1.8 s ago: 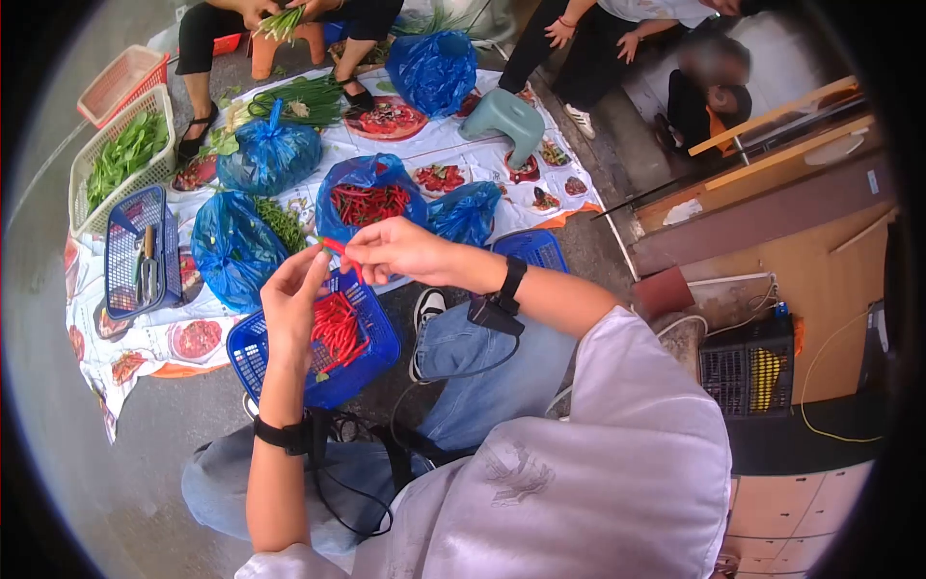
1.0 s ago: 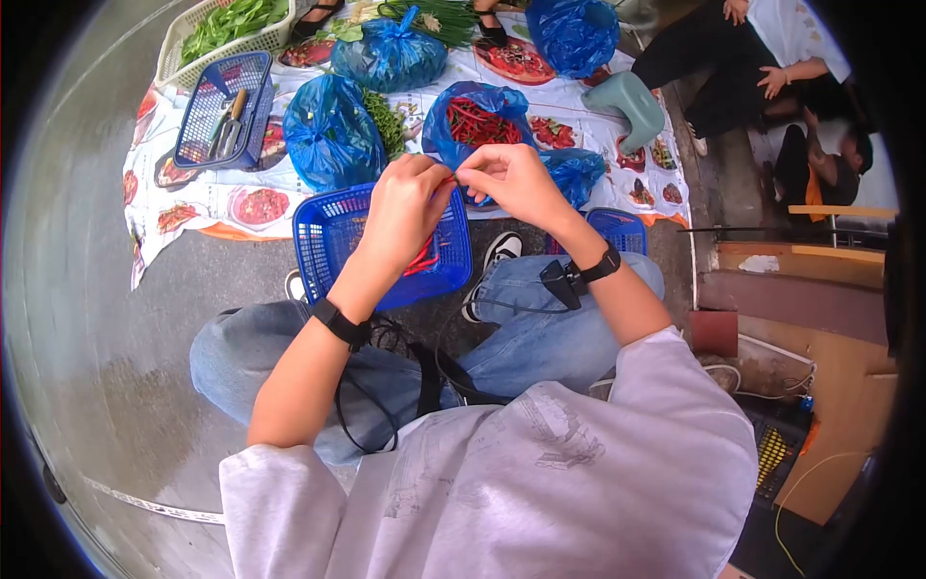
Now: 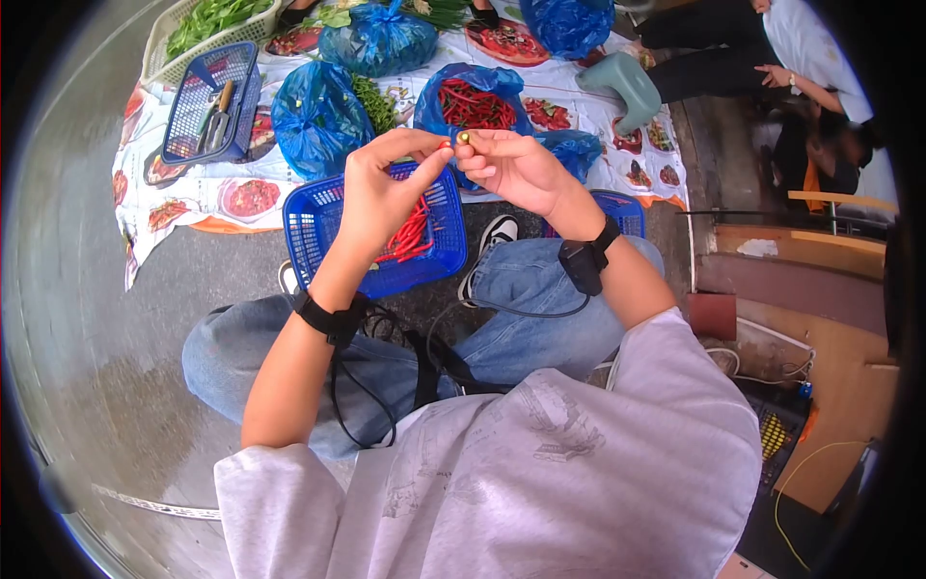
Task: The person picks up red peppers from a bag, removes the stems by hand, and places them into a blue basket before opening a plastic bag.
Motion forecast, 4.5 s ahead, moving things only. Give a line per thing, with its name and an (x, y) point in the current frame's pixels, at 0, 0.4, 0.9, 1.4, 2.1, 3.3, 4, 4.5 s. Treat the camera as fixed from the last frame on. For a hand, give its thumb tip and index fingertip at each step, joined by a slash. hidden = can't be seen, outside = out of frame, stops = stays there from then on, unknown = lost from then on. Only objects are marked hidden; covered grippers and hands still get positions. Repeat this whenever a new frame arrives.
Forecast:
red chili pepper: (441, 148) (388, 165) (401, 201) hidden hidden hidden hidden hidden
red chili pepper: hidden hidden hidden hidden hidden (449, 170) (429, 174) (415, 178)
left hand: (445, 160)/(444, 147) (374, 143)/(372, 142) (348, 130)/(333, 126) (344, 123)/(339, 115) (371, 126)/(371, 117) (444, 178)/(443, 166) (450, 170)/(448, 156) (442, 174)/(436, 171)
right hand: (479, 133)/(462, 143) (413, 114)/(414, 98) (409, 208)/(413, 199) (451, 152)/(450, 147) (473, 116)/(483, 123) (456, 170)/(459, 176) (466, 154)/(461, 163) (476, 118)/(462, 118)

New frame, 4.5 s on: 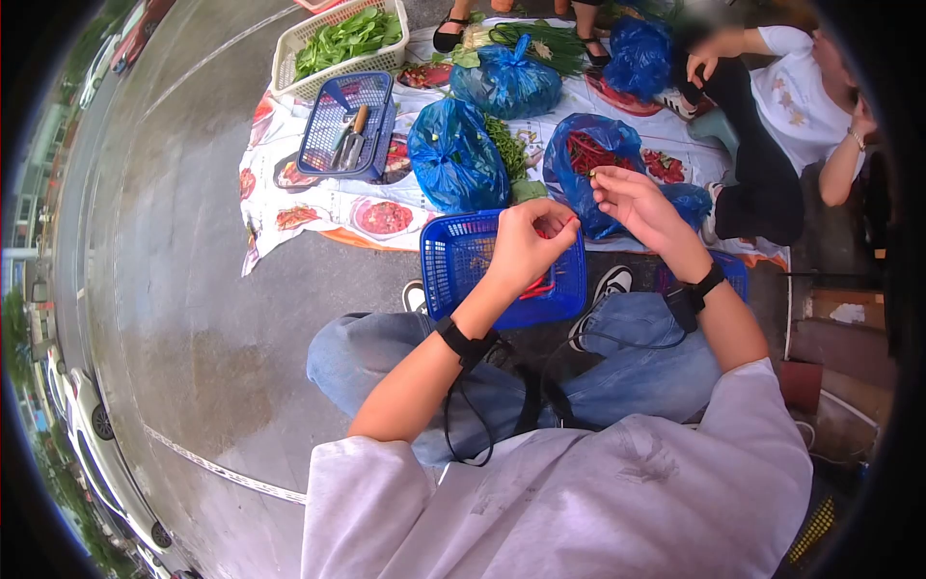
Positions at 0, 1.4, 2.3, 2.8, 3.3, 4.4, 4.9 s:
red chili pepper: (551, 227) (529, 254) hidden hidden hidden hidden hidden
red chili pepper: hidden hidden hidden hidden hidden (595, 169) (571, 228)
left hand: (574, 227)/(569, 223) (607, 290)/(621, 273) (618, 266)/(615, 242) (591, 221)/(595, 211) (591, 238)/(594, 230) (572, 224)/(576, 208) (580, 229)/(588, 209)
right hand: (605, 177)/(593, 176) (533, 262)/(532, 251) (606, 227)/(606, 222) (594, 225)/(597, 221) (610, 183)/(605, 176) (593, 170)/(596, 168) (587, 202)/(574, 214)

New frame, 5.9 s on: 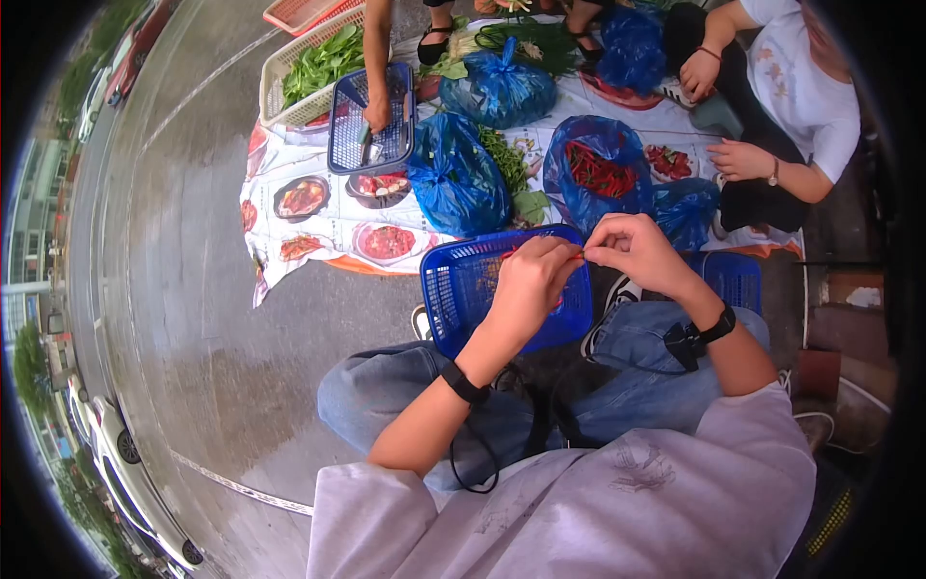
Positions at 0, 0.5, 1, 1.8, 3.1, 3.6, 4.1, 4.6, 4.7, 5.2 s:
red chili pepper: (576, 256) (574, 261) (553, 273) (536, 238) (521, 258) hidden hidden hidden hidden hidden
left hand: (578, 262)/(574, 253) (581, 270)/(581, 256) (583, 262)/(583, 251) (521, 216)/(516, 211) (500, 268)/(493, 268) (531, 265)/(521, 263) (506, 265)/(505, 265) (527, 265)/(525, 268) (534, 262)/(531, 268) (343, 115)/(349, 109)
right hand: (590, 254)/(591, 254) (593, 256)/(594, 260) (596, 252)/(590, 255) (568, 242)/(564, 236) (546, 268)/(544, 265) (603, 282)/(612, 278) (562, 158)/(566, 156) (559, 231)/(556, 206) (584, 251)/(578, 226) (610, 259)/(599, 243)

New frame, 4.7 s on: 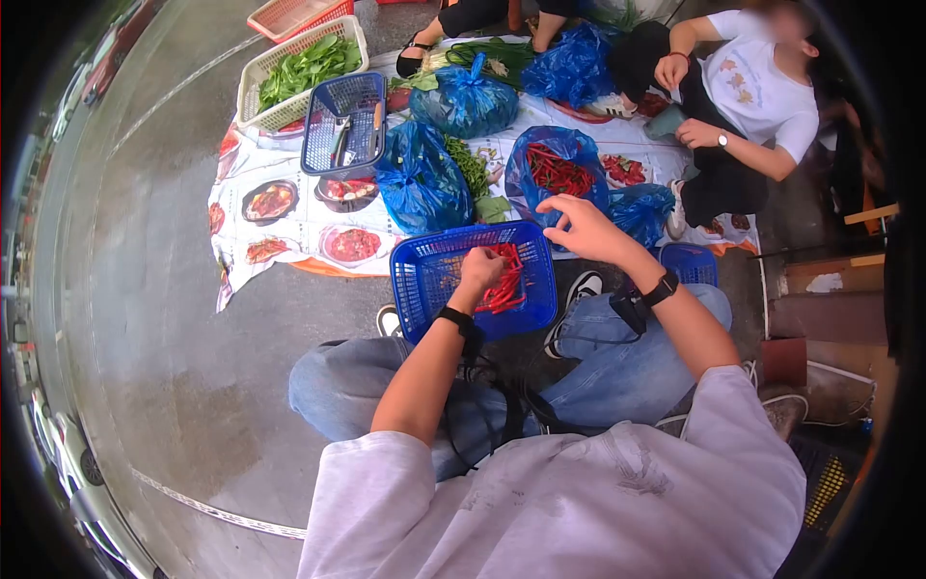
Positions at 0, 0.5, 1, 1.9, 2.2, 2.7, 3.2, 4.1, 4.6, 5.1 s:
small white folded plastic packet: hidden hidden hidden hidden hidden hidden hidden (345, 135) (354, 103) (553, 227)
left hand: (499, 257)/(495, 263) (324, 112)/(329, 108) (351, 169)/(356, 169) (352, 168)/(348, 171) (345, 159)/(354, 152) (347, 152)/(349, 150) (349, 156)/(352, 156) (361, 142)/(351, 138) (347, 91)/(347, 95) (554, 206)/(542, 204)
right hand: (549, 233)/(542, 212) (574, 230)/(564, 218) (556, 212)/(543, 195) (550, 212)/(538, 197) (550, 214)/(539, 198) (540, 213)/(527, 196) (536, 212)/(525, 198) (541, 217)/(526, 201) (556, 201)/(545, 184) (565, 207)/(558, 202)

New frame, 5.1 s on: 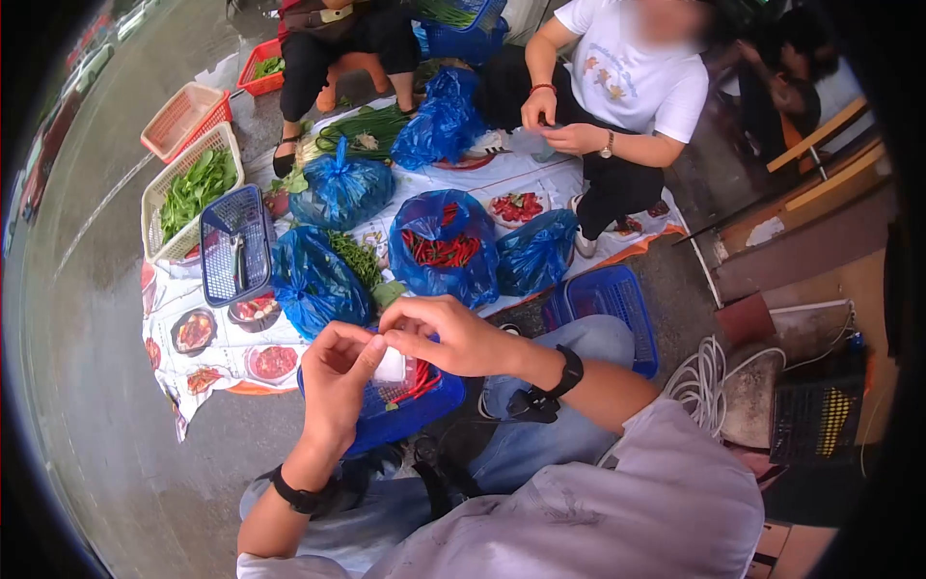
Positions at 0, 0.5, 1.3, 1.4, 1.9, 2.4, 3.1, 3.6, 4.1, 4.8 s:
small white folded plastic packet: (388, 363) (418, 372) (407, 391) (404, 380) (399, 366) (356, 332) (317, 308) (212, 295) (213, 298) (295, 314)
clear plastic wrapper strip: hidden hidden hidden hidden (414, 360) (386, 344) (277, 293) (249, 278) (243, 283) (203, 300)
left hand: (383, 342)/(372, 343) (405, 363)/(406, 358) (403, 366)/(412, 374) (395, 353)/(405, 361) (388, 341)/(398, 353) (333, 317)/(345, 320) (292, 302)/(308, 297) (197, 297)/(211, 292) (201, 299)/(213, 295) (279, 306)/(289, 306)
right hand: (392, 342)/(390, 333) (420, 361)/(423, 358) (417, 373)/(425, 373) (412, 365)/(413, 365) (411, 348)/(409, 353) (417, 345)/(405, 344) (344, 299)/(341, 297) (257, 274)/(255, 270) (250, 275)/(245, 269) (299, 300)/(300, 288)

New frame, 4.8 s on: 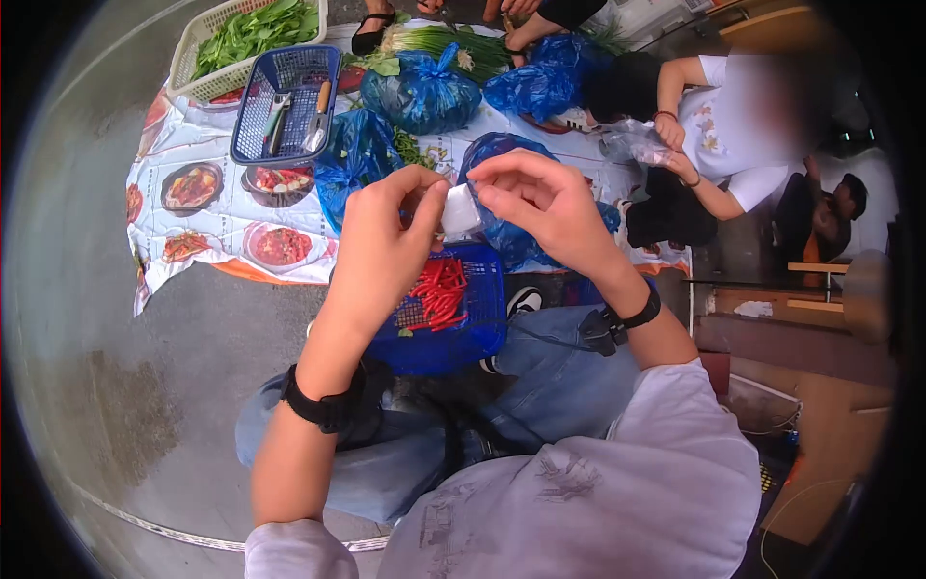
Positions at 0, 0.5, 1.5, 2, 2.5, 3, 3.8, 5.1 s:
small white folded plastic packet: (460, 210) (500, 242) (537, 210) (568, 208) (585, 206) (600, 203) (621, 225) hidden
left hand: (443, 191)/(445, 196) (482, 232)/(479, 235) (282, 130)/(267, 131) unknown
right hand: (487, 198)/(479, 182) (510, 233)/(507, 229) (557, 197)/(548, 201) (588, 201)/(577, 201) (609, 190)/(602, 192) (620, 197)/(608, 199) (641, 215)/(625, 212) unknown

